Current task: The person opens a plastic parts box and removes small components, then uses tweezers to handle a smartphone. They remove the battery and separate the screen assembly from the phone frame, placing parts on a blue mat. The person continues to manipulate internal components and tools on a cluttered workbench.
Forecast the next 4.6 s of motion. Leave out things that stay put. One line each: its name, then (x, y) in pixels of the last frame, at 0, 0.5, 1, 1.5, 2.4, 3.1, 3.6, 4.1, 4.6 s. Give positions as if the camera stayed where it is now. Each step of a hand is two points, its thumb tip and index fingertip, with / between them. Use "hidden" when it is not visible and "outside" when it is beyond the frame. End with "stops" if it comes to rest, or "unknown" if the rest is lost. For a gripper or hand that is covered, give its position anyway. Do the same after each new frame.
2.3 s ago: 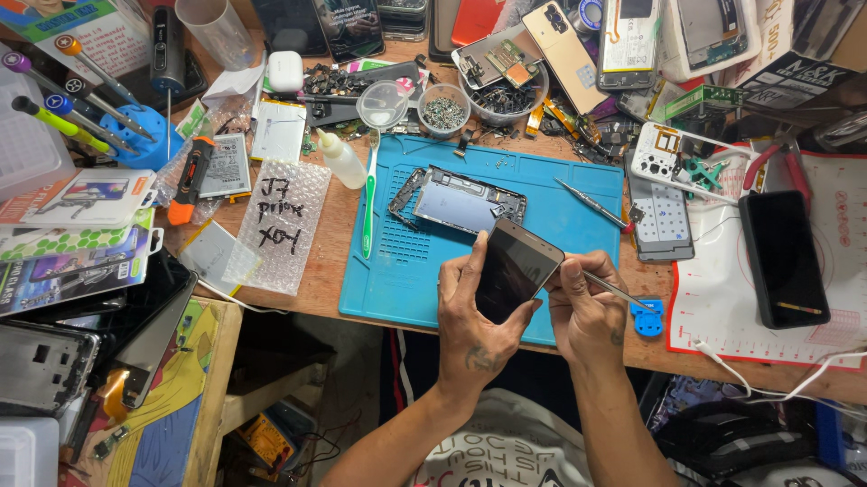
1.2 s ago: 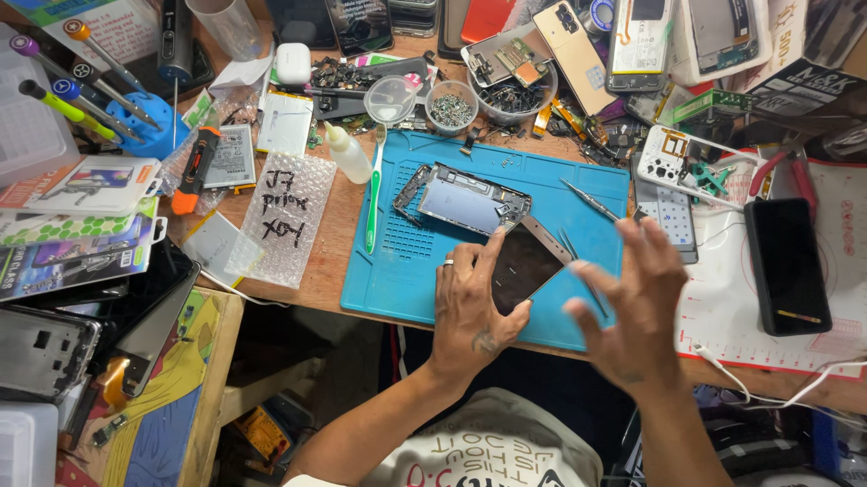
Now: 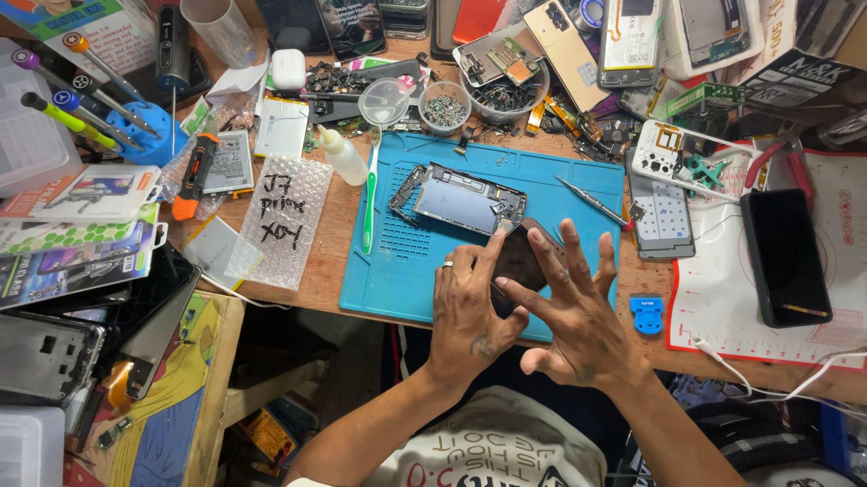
opened smartphone frame with circuit board: (520, 264) (523, 267) (515, 263) (498, 304) (486, 276) stops
black Samsung battery: hidden hidden hidden (492, 307) (480, 279) stops
left hand: (546, 315)/(502, 231) (527, 311)/(498, 230) (536, 308)/(493, 221) (460, 304)/(523, 289) (448, 269)/(508, 265) (452, 271)/(504, 268) (455, 271)/(505, 270) (455, 273)/(507, 272) (455, 265)/(504, 272)
right hand: (522, 364)/(499, 282) (577, 361)/(542, 273) (621, 314)/(609, 264) (552, 316)/(563, 301) (480, 347)/(506, 331) (479, 349)/(495, 327) (480, 349)/(496, 327) (481, 350)/(496, 328) (485, 336)/(502, 319)

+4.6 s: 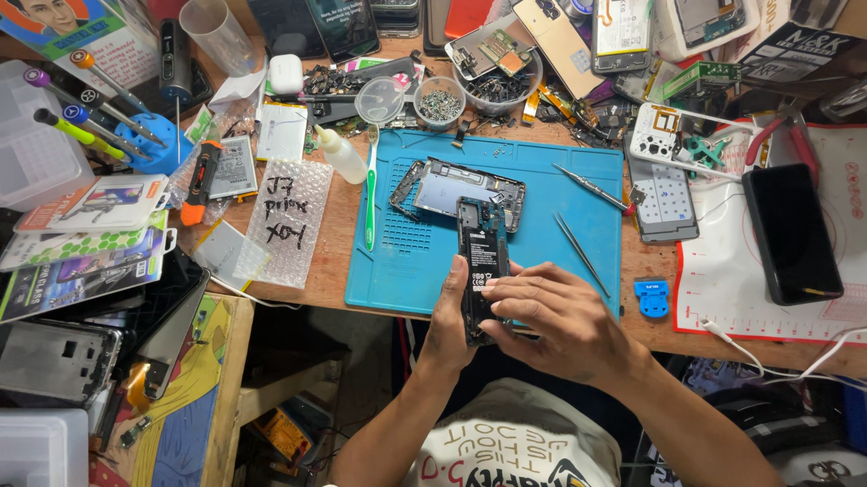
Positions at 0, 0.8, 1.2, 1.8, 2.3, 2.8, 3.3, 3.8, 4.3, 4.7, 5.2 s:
opened smartphone frame with circuit board: (484, 269) (484, 268) (484, 268) (491, 278) (496, 285) (492, 281) (458, 261) (458, 264) (464, 259) stops
black Samsung battery: (482, 271) (483, 269) (483, 269) (490, 276) (494, 285) (488, 284) (454, 269) (454, 272) (460, 267) stops
metal tweezers: (583, 254) (583, 254) (583, 254) (583, 254) (583, 254) (583, 254) (583, 254) (579, 242) (609, 287) (593, 317) (572, 322)
left hand: (453, 259)/(502, 263) (455, 260)/(499, 263) (456, 257)/(502, 262) (466, 268)/(505, 268) (466, 285)/(513, 258) (453, 270)/(508, 263) (415, 253)/(479, 237) (412, 258)/(482, 244) (416, 251)/(487, 239) (417, 245)/(485, 232) (413, 249)/(493, 236)
right hand: (483, 325)/(498, 306) (481, 328)/(494, 305) (481, 325)/(496, 305) (504, 308)/(502, 298) (486, 316)/(495, 251) (495, 301)/(513, 244) (576, 261)/(591, 243) (585, 256)/(593, 252) (602, 309)/(601, 276) (588, 326)/(588, 314) (541, 327)/(555, 312)

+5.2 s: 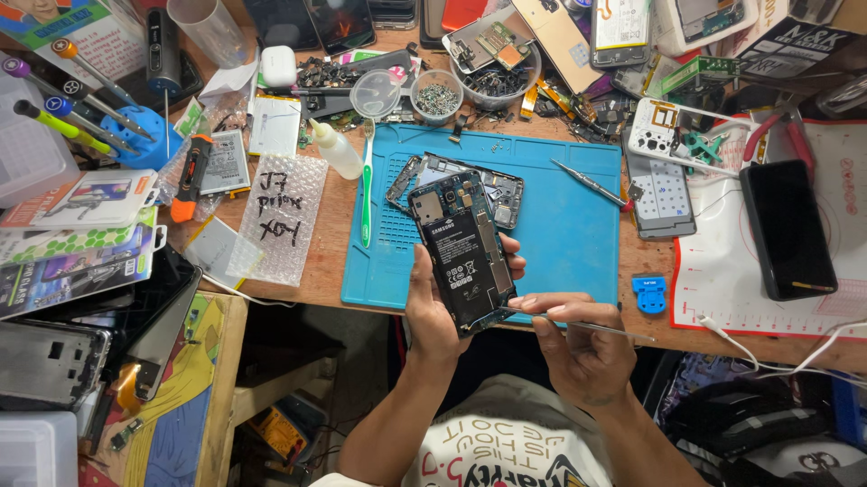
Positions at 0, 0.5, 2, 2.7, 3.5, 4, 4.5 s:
metal tweezers: (576, 322) (578, 325) (583, 317) (555, 348) (544, 371) (567, 342) (553, 350)
left hand: (411, 245)/(492, 232) (418, 252)/(495, 238) (417, 248)/(495, 236) (402, 243)/(477, 223) (396, 243)/(476, 222) (396, 241)/(472, 217) (405, 244)/(483, 222)
right hand: (540, 324)/(554, 309) (530, 321)/(546, 308) (537, 317)/(552, 306) (517, 331)/(535, 325) (505, 332)/(527, 344) (527, 326)/(551, 324) (508, 344)/(525, 334)

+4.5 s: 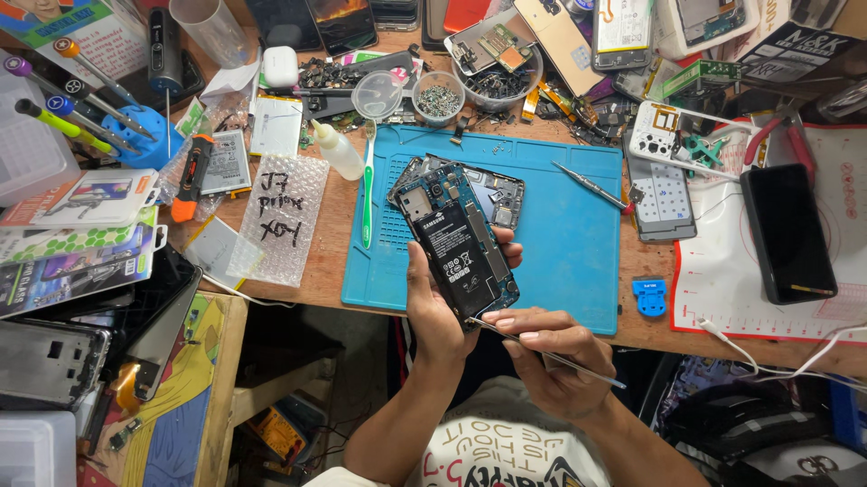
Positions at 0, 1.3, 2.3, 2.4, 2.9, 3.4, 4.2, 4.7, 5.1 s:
metal tweezers: (553, 354) (491, 338) (489, 336) (489, 336) (513, 371) (514, 371) (522, 368) (567, 342) (548, 316)
left hand: (404, 246)/(482, 224) (408, 244)/(489, 224) (408, 243)/(490, 225) (409, 242)/(491, 223) (409, 242)/(492, 222) (410, 241)/(496, 223) (410, 242)/(484, 216) (410, 263)/(486, 226) (411, 291)/(481, 236)
right hand: (507, 347)/(524, 336) (484, 352)/(512, 363) (479, 364)/(512, 363) (480, 366)/(513, 364) (477, 361)/(512, 361) (482, 358)/(512, 361) (489, 356)/(518, 359) (507, 335)/(546, 302) (481, 334)/(518, 281)

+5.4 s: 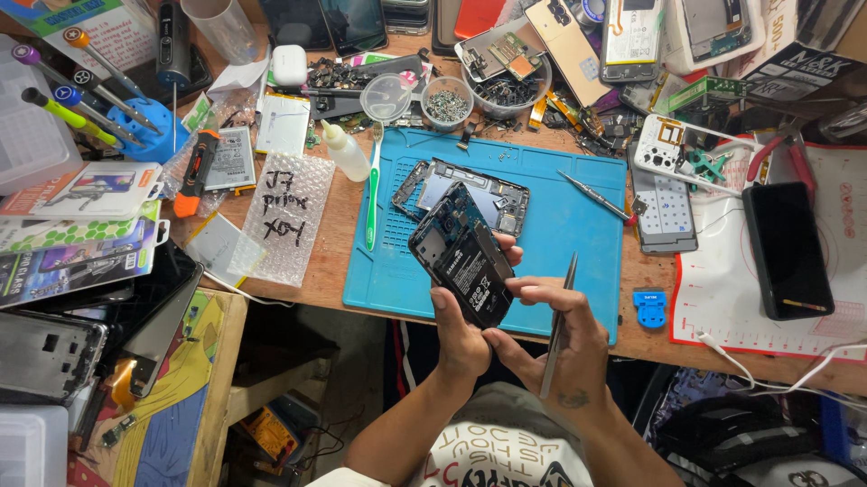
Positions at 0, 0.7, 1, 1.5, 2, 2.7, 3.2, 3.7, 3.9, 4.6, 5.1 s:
opened smartphone frame with circuit board: (465, 257) (504, 252) (501, 262) (489, 267) (479, 268) (474, 266) (492, 273) (482, 270) (488, 273) (488, 267) (521, 286)
gold-edged phone screen assembly: hidden (504, 249) hidden hidden hidden hidden hidden hidden hidden hidden (520, 283)
black Samsung battery: (473, 275) (501, 280) (513, 282) (531, 286) (609, 268) (633, 268) (595, 250) (585, 238) stops
metal tweezers: (558, 326) (568, 344) (565, 340) (597, 324) (674, 320) (597, 279) (647, 293) (639, 307) (626, 287) (658, 268) (658, 268)
left hand: (430, 295)/(489, 239) (539, 282)/(487, 231) (494, 287)/(502, 231) (458, 274)/(516, 266) (436, 266)/(510, 252) (433, 262)/(501, 250) (467, 263)/(511, 262) (456, 262)/(505, 258) (451, 263)/(513, 260) (493, 274)/(488, 250) (514, 339)/(490, 259)
right hand: (488, 337)/(529, 292) (546, 338)/(552, 303) (530, 348)/(534, 322) (572, 333)/(563, 301) (630, 310)/(637, 289) (661, 311)/(615, 280) (611, 293)/(598, 271) (625, 291)/(631, 279) (639, 291)/(637, 261) (497, 343)/(514, 299) (595, 299)/(570, 278)

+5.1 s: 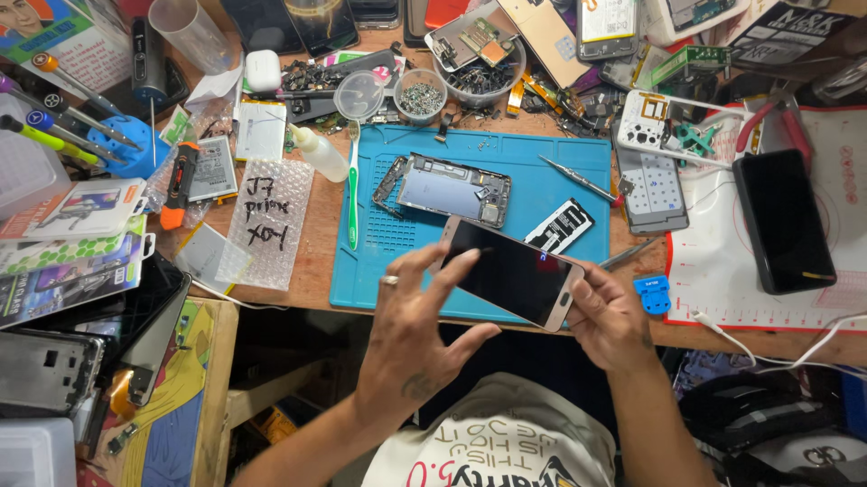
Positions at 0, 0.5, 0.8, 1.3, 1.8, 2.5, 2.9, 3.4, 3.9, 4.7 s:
opened smartphone frame with circuit board: (509, 276) (531, 279) (539, 264) (512, 258) (526, 239) (507, 271) (508, 276) (504, 277) (532, 278) (491, 280)
gold-edged phone screen assembly: (508, 273) (530, 278) (536, 264) (502, 258) (501, 255) (507, 270) (508, 274) (504, 276) (481, 273) (451, 276)
left hand: (496, 331)/(467, 252) (528, 329)/(518, 232) (544, 331)/(536, 229) (518, 318)/(518, 232) (522, 301)/(490, 222) (502, 310)/(487, 236) (501, 316)/(491, 242) (504, 324)/(491, 240) (490, 328)/(478, 234) (470, 334)/(465, 237)
right hand: (583, 284)/(558, 265) (602, 261)/(571, 240) (551, 315)/(563, 238) (517, 292)/(524, 239) (538, 281)/(552, 228) (551, 303)/(553, 256) (555, 309)/(557, 264) (548, 309)/(556, 267) (553, 303)/(564, 261) (504, 288)/(490, 267)

